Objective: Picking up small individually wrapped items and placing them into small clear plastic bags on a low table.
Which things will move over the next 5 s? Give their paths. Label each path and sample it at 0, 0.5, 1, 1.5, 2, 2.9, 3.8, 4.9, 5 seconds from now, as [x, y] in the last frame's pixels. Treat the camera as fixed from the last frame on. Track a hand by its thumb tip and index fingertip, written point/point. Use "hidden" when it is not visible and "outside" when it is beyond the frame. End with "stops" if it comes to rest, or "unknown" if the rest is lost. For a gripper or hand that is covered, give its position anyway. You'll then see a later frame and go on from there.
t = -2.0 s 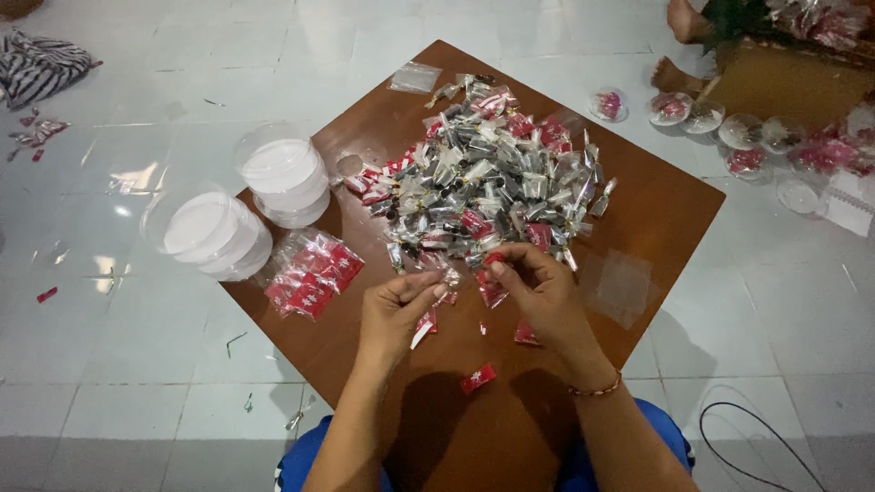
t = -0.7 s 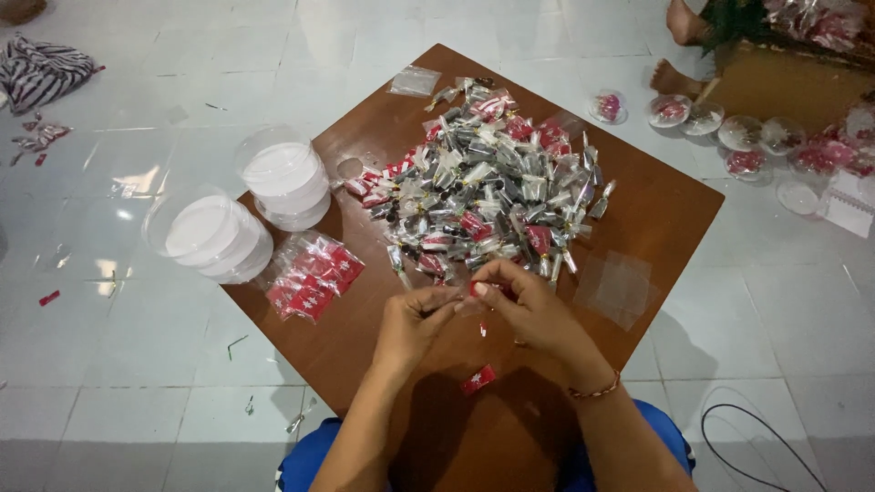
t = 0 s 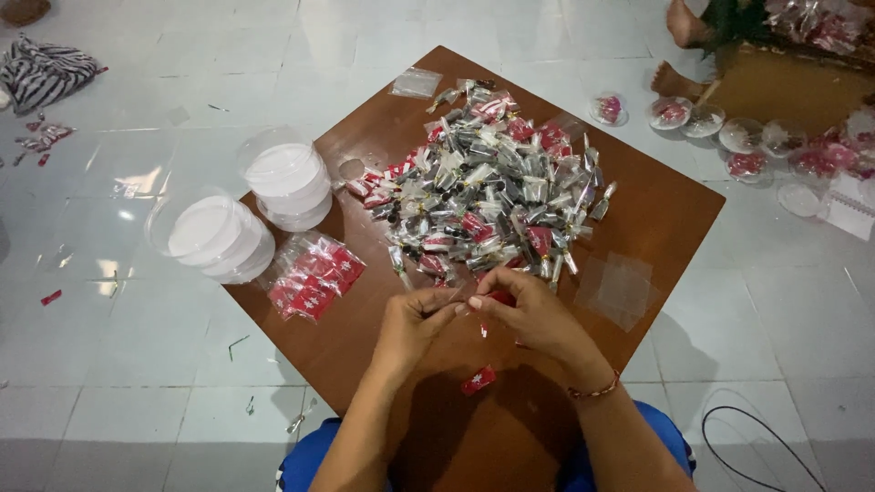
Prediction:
small clear plastic bag: [461, 295] [464, 297] [467, 306] [468, 299] [472, 295] [454, 279] [456, 273] [471, 286] [473, 288]
red packet with white pattern: [488, 295] [477, 307] [476, 308] [476, 310] [476, 311] [442, 292] [447, 289] [461, 295] [464, 297]
red packet with white pattern: [479, 381] [479, 381] [479, 381] [479, 381] [479, 381] [479, 381] [473, 321] [482, 273] [477, 278]
left hand: [464, 307]/[465, 289] [471, 312]/[473, 291] [476, 312]/[475, 293] [472, 313]/[469, 295] [471, 311]/[469, 295] [442, 289]/[436, 272] [443, 290]/[434, 270] [462, 300]/[455, 278] [461, 301]/[456, 280]
right hand: [473, 306]/[478, 298] [486, 311]/[480, 301] [472, 333]/[470, 320] [485, 304]/[476, 297] [472, 332]/[463, 310] [524, 274]/[519, 272] [477, 338]/[479, 322] [500, 274]/[495, 262] [496, 279]/[496, 266]

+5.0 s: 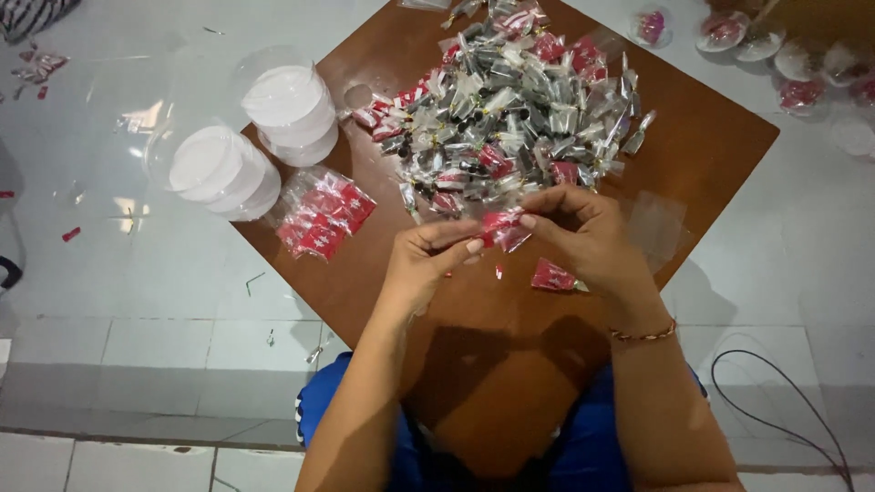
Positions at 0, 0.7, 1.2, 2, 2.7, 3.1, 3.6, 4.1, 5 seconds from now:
small clear plastic bag: [494, 230] [497, 236] [494, 238] [492, 248] [451, 220] [458, 216] [459, 214] [475, 221] [490, 242]
red packet with white pattern: [483, 239] [479, 246] [478, 246] [474, 256] [438, 234] [449, 234] [448, 230] [465, 238] [483, 260]
red packet with white pattern: [502, 219] [484, 240] [481, 242] [475, 248] [429, 223] [439, 223] [436, 218] [457, 224] [469, 246]
red packet with white pattern: hidden hidden hidden hidden hidden hidden hidden [516, 206] [497, 224]
left hand: [480, 244]/[474, 221] [494, 258]/[490, 231] [493, 255]/[491, 237] [503, 263]/[502, 240] [444, 220]/[440, 204] [435, 219]/[428, 203] [447, 223]/[441, 205] [461, 231]/[454, 213] [486, 249]/[481, 225]
right hand: [520, 220]/[520, 206] [516, 241]/[520, 227] [512, 243]/[516, 213] [505, 261]/[500, 246] [518, 251]/[510, 236] [434, 303]/[421, 298] [501, 221]/[495, 200] [521, 215]/[525, 199] [512, 233]/[519, 199]

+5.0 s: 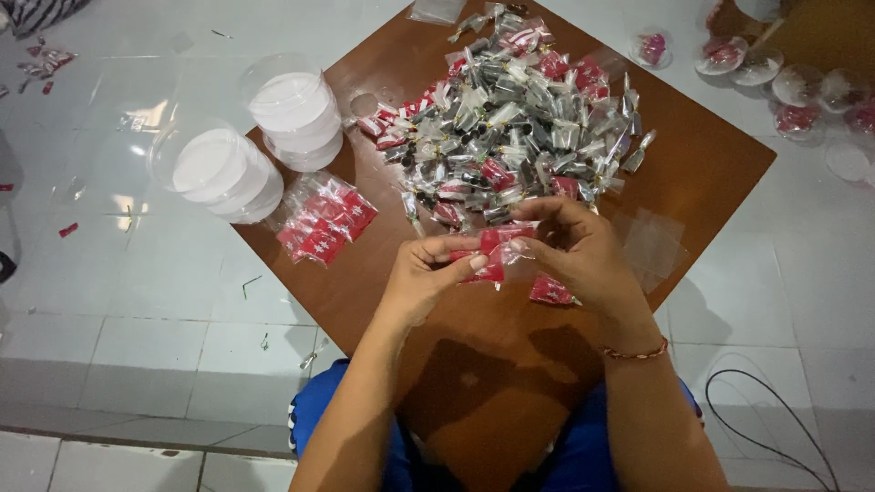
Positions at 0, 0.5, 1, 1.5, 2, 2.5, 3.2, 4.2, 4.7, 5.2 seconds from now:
small clear plastic bag: [492, 256] [490, 263] [490, 264] [492, 268] [492, 265] [476, 230] [483, 250] [494, 259] stops
red packet with white pattern: [484, 273] [490, 281] [487, 281] [491, 285] [494, 284] [478, 249] hidden hidden hidden hidden
red packet with white pattern: [473, 260] [483, 267] [485, 266] [489, 270] [489, 269] [469, 237] hidden hidden hidden hidden
red packet with white pattern: [499, 238] [485, 252] [484, 251] [484, 255] [483, 254] [455, 227] hidden hidden hidden hidden
left hand: [487, 262]/[484, 238] [501, 271]/[499, 251] [496, 267]/[494, 256] [497, 274]/[493, 262] [506, 269]/[502, 255] [474, 236]/[469, 223] [490, 259]/[479, 227] [483, 260]/[480, 246] stops
right hand: [514, 248]/[522, 214] [506, 253]/[512, 237] [511, 258]/[501, 245] [509, 257]/[507, 249] [507, 255]/[507, 246] [508, 248]/[505, 213] [507, 256]/[502, 249] [516, 236]/[512, 228] [510, 256]/[507, 245] [514, 255]/[509, 246]

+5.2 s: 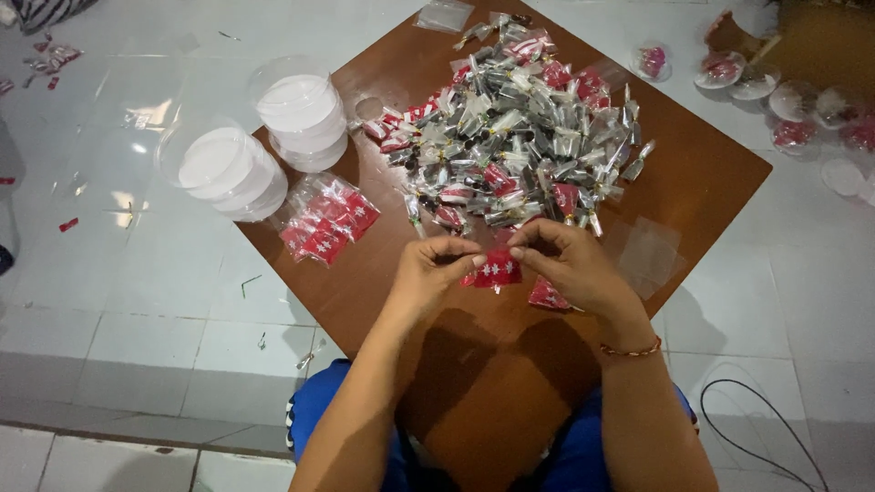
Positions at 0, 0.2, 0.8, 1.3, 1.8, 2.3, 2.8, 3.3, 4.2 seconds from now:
small clear plastic bag: [494, 261] [491, 261] [329, 232] [326, 238] [323, 236] stops
small clear plastic bag: hidden hidden hidden hidden hidden [652, 251] [615, 230] [491, 263] [485, 262]
left hand: [483, 261]/[480, 246] [475, 259]/[477, 246] [326, 234]/[324, 230] [314, 259]/[296, 240] [364, 218]/[343, 186] [440, 256]/[433, 221] [466, 232]/[444, 208] [465, 236]/[475, 254] [465, 236]/[484, 257]
right hand: [514, 256]/[510, 248] [515, 252]/[510, 246] [518, 246]/[509, 238] [529, 252]/[523, 243] [718, 219]/[717, 214] [651, 249]/[687, 232] [635, 197]/[632, 186] [501, 231]/[496, 232] [496, 234]/[496, 241]

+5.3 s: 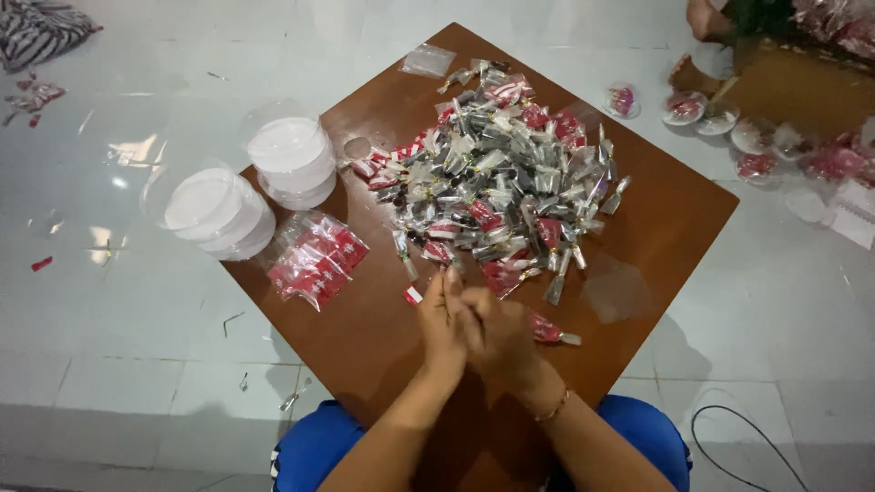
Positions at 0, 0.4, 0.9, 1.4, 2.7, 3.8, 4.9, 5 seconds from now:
small clear plastic bag: [458, 294] [476, 298] [476, 302] [471, 298] [480, 299] [472, 307] [447, 284] [448, 285]
red packet with white pattern: hidden hidden hidden hidden hidden hidden [475, 276] [487, 262]
left hand: [450, 274]/[466, 299] [450, 273]/[464, 301] [459, 272]/[465, 289] [459, 280]/[473, 300] [474, 316]/[480, 306] [471, 315]/[482, 303] [444, 288]/[443, 268] [446, 288]/[445, 269]
right hand: [461, 300]/[466, 297] [481, 272]/[481, 278] [484, 270]/[479, 283] [476, 287]/[480, 289] [495, 301]/[491, 292] [475, 307]/[471, 300] [478, 288]/[481, 282] [495, 271]/[494, 261]

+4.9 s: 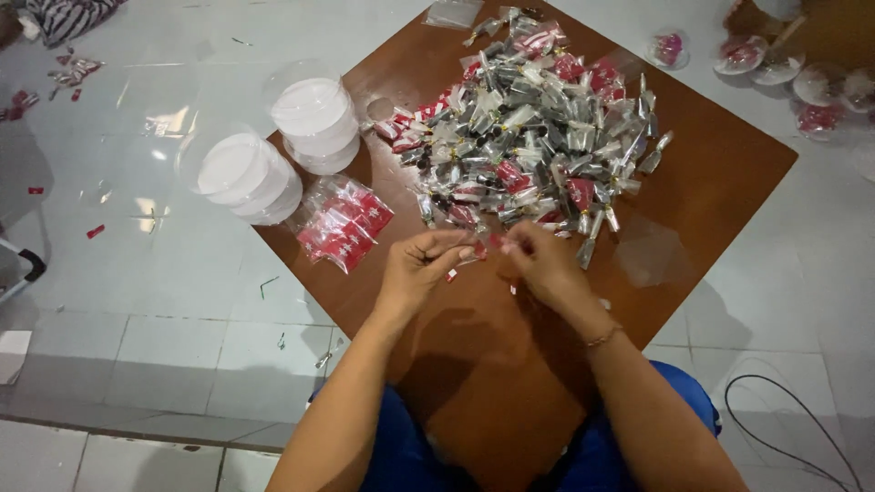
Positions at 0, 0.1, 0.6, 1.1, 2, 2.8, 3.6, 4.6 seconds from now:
small clear plastic bag: [472, 249] [473, 250] [481, 248] [485, 249] [490, 253] [493, 259] [496, 256] [479, 228]
red packet with white pattern: [500, 242] [513, 226] [514, 245] [510, 251] [501, 258] [498, 270] [499, 260] [476, 235]
left hand: [468, 252]/[467, 232] [470, 253]/[469, 233] [480, 256]/[479, 236] [483, 259]/[483, 240] [483, 261]/[488, 244] [500, 278]/[500, 259] [488, 260]/[484, 243] [466, 236]/[459, 224]
right hand: [503, 254]/[507, 248] [521, 236]/[521, 226] [510, 252]/[509, 240] [507, 258]/[505, 245] [506, 274]/[507, 267] [508, 258]/[510, 274] [511, 259]/[509, 256] [465, 289]/[453, 270]

